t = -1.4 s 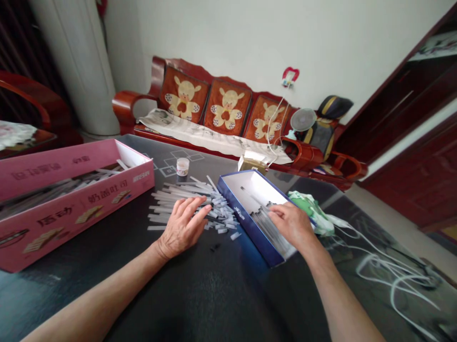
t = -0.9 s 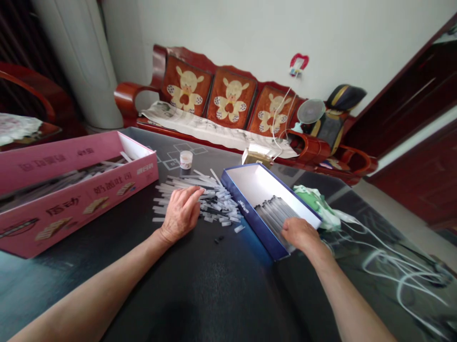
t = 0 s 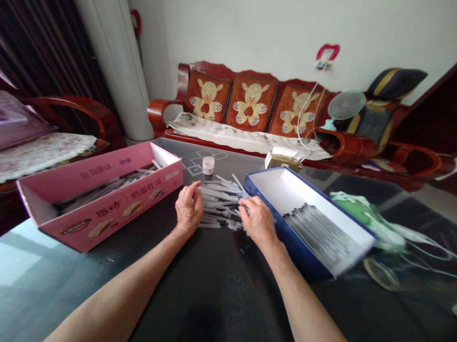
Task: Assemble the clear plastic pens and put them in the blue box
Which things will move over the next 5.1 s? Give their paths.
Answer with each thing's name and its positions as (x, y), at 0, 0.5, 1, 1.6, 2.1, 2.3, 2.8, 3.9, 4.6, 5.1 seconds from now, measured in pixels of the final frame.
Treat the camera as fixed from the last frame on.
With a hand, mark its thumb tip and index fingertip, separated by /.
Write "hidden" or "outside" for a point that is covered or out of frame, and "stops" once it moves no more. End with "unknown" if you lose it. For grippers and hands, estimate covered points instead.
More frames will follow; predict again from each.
clear plastic pen barrel: hidden (197, 188) (214, 200) (219, 201) (225, 205) (230, 205) (233, 207) (229, 204) (236, 208) (239, 211)
thin pen ink refill: hidden hidden hidden hidden hidden (238, 212) (239, 210) (244, 204) (245, 209) (245, 212)
left hand: (197, 192)/(201, 183) (206, 193)/(207, 197) (217, 189)/(220, 189) (223, 202)/(219, 201) (228, 207)/(229, 200) (231, 209)/(233, 202) (234, 213)/(235, 206) (229, 211)/(231, 209) (231, 214)/(241, 203) (233, 218)/(242, 209)
right hand: (243, 206)/(239, 204) (237, 200)/(235, 201) (255, 227)/(249, 227) (254, 226)/(248, 222) (239, 221)/(237, 222) (245, 214)/(241, 213) (248, 215)/(241, 211) (261, 211)/(254, 203) (259, 206)/(258, 206) (252, 216)/(245, 213)

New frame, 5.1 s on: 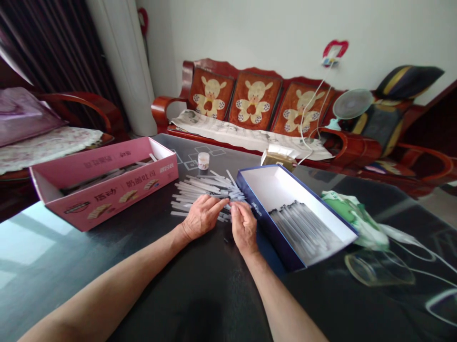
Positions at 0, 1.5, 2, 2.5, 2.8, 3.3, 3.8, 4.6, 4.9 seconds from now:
clear plastic pen barrel: (225, 202) (212, 193) (215, 194) (231, 209) (232, 211) (233, 212) (234, 213) stops
small black pen tip: hidden (230, 237) (229, 236) (239, 214) (237, 213) (238, 214) (238, 215) (235, 216) hidden
left hand: (219, 209)/(228, 201) (209, 196)/(214, 189) (212, 199)/(218, 193) (228, 215)/(234, 208) (228, 215)/(235, 209) (229, 217)/(237, 211) (230, 218)/(237, 213) (230, 218)/(234, 217) (230, 219)/(236, 219)
right hand: (236, 207)/(230, 204) (242, 226)/(235, 225) (235, 237)/(230, 236) (240, 220)/(241, 213) (242, 218)/(242, 213) (239, 217)/(240, 213) (238, 218)/(238, 214) (239, 222)/(239, 216) (242, 219)/(237, 219)

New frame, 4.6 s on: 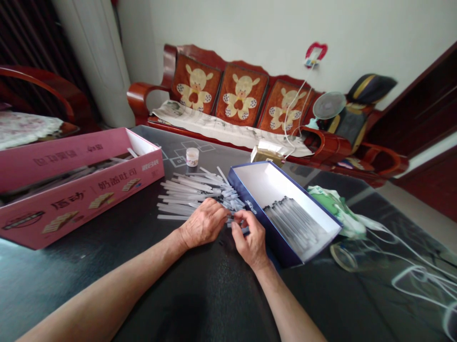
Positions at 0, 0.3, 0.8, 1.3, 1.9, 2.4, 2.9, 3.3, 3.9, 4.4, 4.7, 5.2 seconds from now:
clear plastic pen barrel: (228, 215) (231, 216) (230, 215) (230, 216) (231, 216) (224, 204) (204, 182) (222, 200) (228, 211) stops
clear pen cap: hidden hidden hidden hidden hidden hidden (231, 225) (230, 221) (245, 208) (242, 210) (237, 212) (234, 214)
left hand: (226, 219)/(230, 218) (226, 221)/(232, 220) (226, 220)/(231, 218) (225, 222)/(232, 219) (227, 220)/(231, 220) (222, 209)/(222, 212) (207, 189)/(211, 181) (220, 206)/(224, 197) (224, 218)/(229, 213) (224, 218)/(228, 214) (224, 219)/(227, 217) (226, 220)/(221, 223)
right hand: (236, 223)/(235, 217) (240, 219)/(234, 220) (235, 222)/(233, 217) (236, 221)/(231, 220) (238, 219)/(232, 225) (243, 218)/(237, 216) (238, 224)/(232, 221) (235, 224)/(232, 221) (247, 210)/(248, 206) (244, 212)/(246, 207) (240, 214)/(240, 209) (237, 215)/(239, 211)

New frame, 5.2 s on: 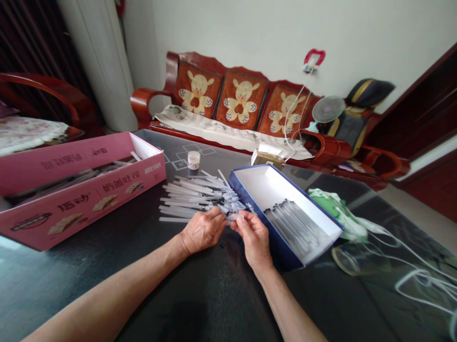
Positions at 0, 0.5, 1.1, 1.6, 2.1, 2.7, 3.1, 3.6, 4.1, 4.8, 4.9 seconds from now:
clear plastic pen barrel: (228, 218) (231, 215) (241, 217) (288, 189) (285, 219) hidden hidden hidden hidden hidden hidden
clear plastic pen barrel: hidden hidden hidden hidden hidden hidden hidden hidden (186, 223) (207, 198) (196, 192)
clear pen cap: (235, 217) (238, 215) (255, 219) (299, 177) hidden hidden hidden hidden hidden hidden hidden
left hand: (227, 222)/(222, 226) (227, 219)/(224, 216) (223, 220)/(232, 212) (221, 220)/(230, 209) (219, 216)/(228, 208) (216, 212)/(225, 205) (200, 194)/(205, 187) (183, 183)/(188, 177) (183, 182)/(187, 176) (202, 183)/(207, 188) (195, 179)/(199, 180)
right hand: (238, 218)/(239, 214) (241, 216)/(243, 212) (241, 220)/(240, 215) (287, 182)/(286, 177) (288, 202)/(286, 195) (287, 233)/(284, 232) (281, 225)/(282, 233) (218, 210)/(216, 212) (195, 225)/(196, 225) (217, 207)/(215, 206) (229, 202)/(225, 202)

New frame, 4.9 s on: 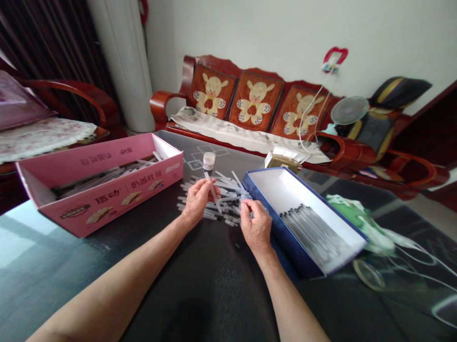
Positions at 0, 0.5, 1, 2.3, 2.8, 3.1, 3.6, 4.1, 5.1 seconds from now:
clear plastic pen barrel: (213, 192) (214, 189) (222, 193) (224, 197) (232, 198) (231, 196) (222, 189) (221, 191) (233, 203)
small black pen tip: hidden hidden hidden hidden hidden hidden (227, 219) (242, 222) (238, 204)
left hand: (213, 180)/(216, 181) (216, 188)/(215, 185) (222, 198)/(224, 191) (225, 200)/(226, 199) (226, 203)/(237, 195) (224, 202)/(233, 191) (219, 196)/(225, 186) (219, 196)/(224, 187) (232, 208)/(237, 202)
right hand: (245, 204)/(240, 203) (244, 209)/(239, 209) (237, 214)/(237, 215) (253, 203)/(247, 197) (254, 197)/(255, 198) (241, 208)/(236, 205) (229, 221)/(228, 222) (248, 222)/(243, 224) (239, 207)/(238, 202)

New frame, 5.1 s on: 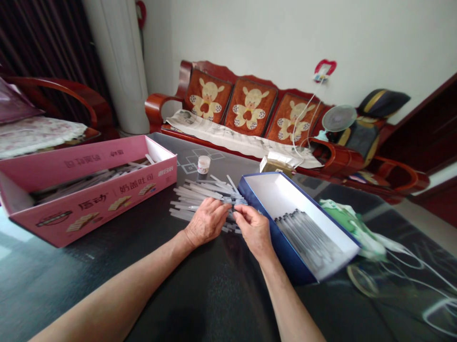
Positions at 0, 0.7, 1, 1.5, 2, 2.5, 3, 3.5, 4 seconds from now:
clear plastic pen barrel: (228, 208) (228, 209) (228, 210) (231, 210) (231, 211) (230, 212) (231, 212) (239, 196) (211, 186)
left hand: (227, 214)/(232, 207) (227, 216)/(232, 209) (227, 215)/(232, 211) (229, 219)/(233, 214) (229, 218)/(233, 214) (228, 218)/(232, 214) (228, 219)/(234, 216) (225, 208)/(225, 205) (216, 194)/(217, 187)
right hand: (235, 213)/(233, 207) (234, 215)/(230, 211) (234, 216)/(231, 211) (239, 210)/(236, 222) (239, 212)/(236, 220) (236, 214)/(234, 217) (237, 212)/(236, 223) (252, 201)/(246, 209) (226, 223)/(223, 225)

